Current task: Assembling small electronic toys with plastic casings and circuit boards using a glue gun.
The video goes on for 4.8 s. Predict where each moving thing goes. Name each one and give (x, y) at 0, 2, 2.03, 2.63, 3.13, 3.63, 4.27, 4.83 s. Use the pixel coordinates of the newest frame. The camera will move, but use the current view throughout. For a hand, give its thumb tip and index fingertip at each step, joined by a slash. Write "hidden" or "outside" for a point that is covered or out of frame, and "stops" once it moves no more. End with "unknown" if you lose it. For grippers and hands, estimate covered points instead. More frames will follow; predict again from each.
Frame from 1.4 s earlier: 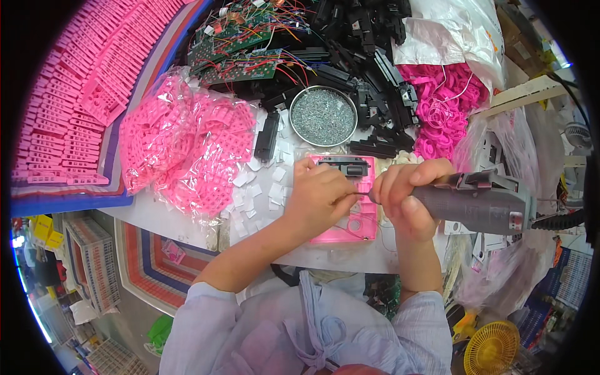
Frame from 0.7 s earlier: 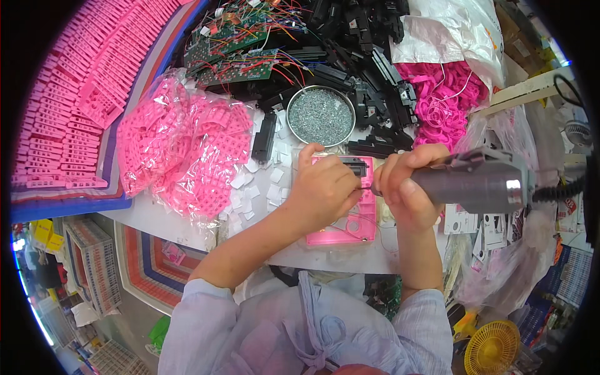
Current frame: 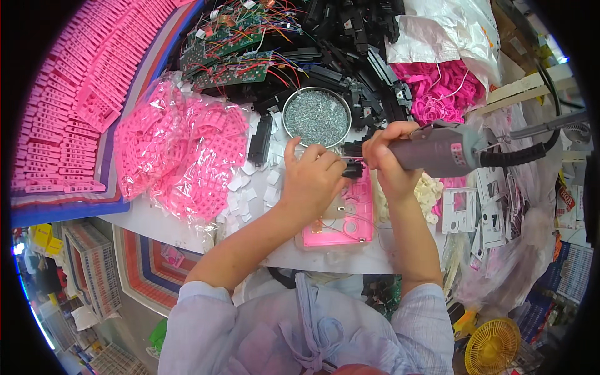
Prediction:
grey electric screwdriver: (429, 153) (466, 128) stops
pink toy front casing: hidden hidden hidden (80, 117) (98, 101) (92, 97) (309, 218) (345, 211)
left hand: (344, 182)/(344, 168) (345, 238)/(346, 209) (344, 241)/(349, 211) (198, 140)/(192, 118) (118, 99)/(112, 103) (72, 116)/(79, 103) (264, 212)/(262, 177) (291, 198)/(304, 171)
right hand: (373, 148)/(385, 134) (358, 201)/(365, 203) (355, 199)/(363, 201) (365, 208)/(365, 195) (393, 221)/(396, 213) (397, 224)/(399, 218) (426, 222)/(431, 195) (458, 218)/(457, 205)

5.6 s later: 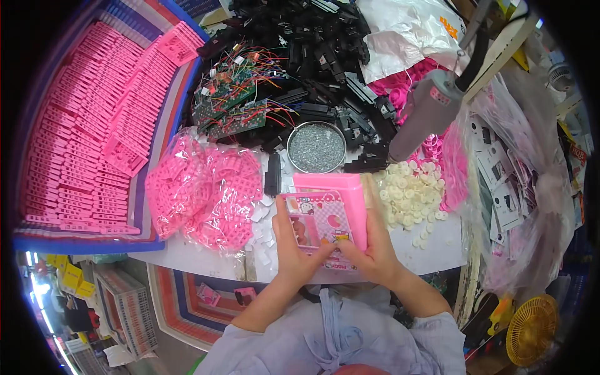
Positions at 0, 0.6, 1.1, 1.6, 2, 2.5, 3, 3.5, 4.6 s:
pink toy front casing: (331, 214) (334, 217) (325, 217) (325, 221) (321, 229) (333, 212) (339, 215) stops
printed cartoon face panel: (321, 229) (322, 233) (314, 230) (317, 235) (317, 237) (329, 221) (336, 226) (337, 198) (336, 195)
left hand: (332, 244)/(276, 199) (330, 249)/(283, 203) (323, 249)/(271, 199) (325, 252)/(280, 202) (275, 205)/(286, 201) (292, 220)/(300, 232) (293, 207)/(300, 198) (316, 249)/(328, 239) (333, 257)/(335, 237)
right hand: (341, 241)/(350, 206) (337, 252)/(347, 214) (335, 255)/(341, 207) (335, 255)/(336, 206) (347, 264)/(343, 222) (357, 255)/(356, 217) (362, 248)/(356, 221) (377, 214)/(369, 198) (425, 252)/(427, 245)

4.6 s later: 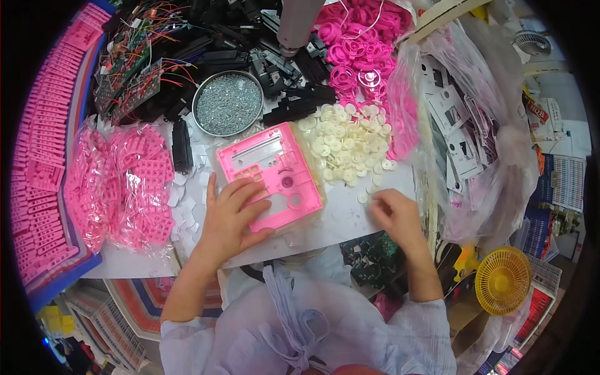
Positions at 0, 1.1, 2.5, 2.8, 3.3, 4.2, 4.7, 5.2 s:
pink toy front casing: (269, 180) (264, 179) (271, 180) (268, 190) (265, 191) stops
printed cartoon face panel: (259, 157) (254, 156) (259, 157) (260, 166) (257, 167) stops
small white plastic disc: (374, 199) (294, 185) hidden hidden hidden hidden hidden (275, 203)
plastic-wrapped cream support block: (274, 184) (274, 184) (274, 184) (270, 193) (267, 195) (262, 196) stops
left hand: (268, 230)/(265, 207) (278, 197)/(276, 192) (281, 220)/(267, 217) (274, 231)/(264, 227) (278, 219)/(269, 218) (278, 214)/(268, 211) (276, 213)/(267, 210) (274, 212)/(267, 212)
right hand: (375, 208)/(377, 200) (301, 185)/(299, 179) (296, 182)/(298, 175) (289, 200)/(290, 193) (288, 201)/(289, 191) (292, 197)/(289, 189) (292, 202)/(283, 192) (284, 210)/(282, 199)

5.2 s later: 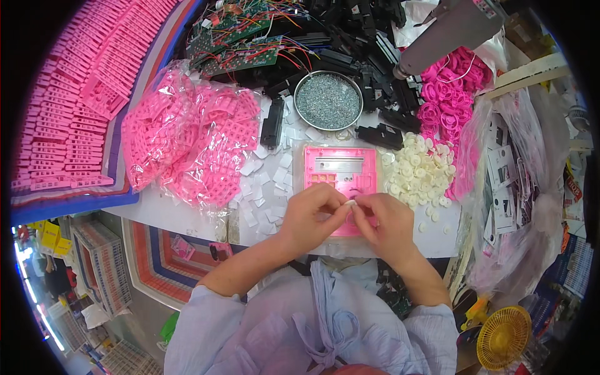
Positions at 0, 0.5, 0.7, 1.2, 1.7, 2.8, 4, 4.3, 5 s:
grey electric screwdriver: (450, 33) (450, 33) (450, 33) (450, 33) (466, 138) (429, 211) (464, 171) (473, 159) (437, 18)
pink keypad button piece: hidden hidden hidden hidden hidden hidden hidden (250, 146) (317, 227)
left hand: (348, 210)/(342, 209) (327, 201)/(313, 207) (327, 203)/(313, 210) (327, 207)/(319, 207) (352, 209)/(355, 202) (350, 222)/(348, 210) (243, 140)/(231, 123) (245, 150)/(241, 143) (300, 210)/(309, 214)
right hand: (356, 212)/(360, 201) (359, 200)/(363, 197) (359, 200)/(363, 197) (393, 180)/(412, 169) (411, 163)/(403, 127) (373, 207)/(384, 190) (423, 174)/(426, 149) (430, 169)/(458, 137) (329, 243)/(323, 233)

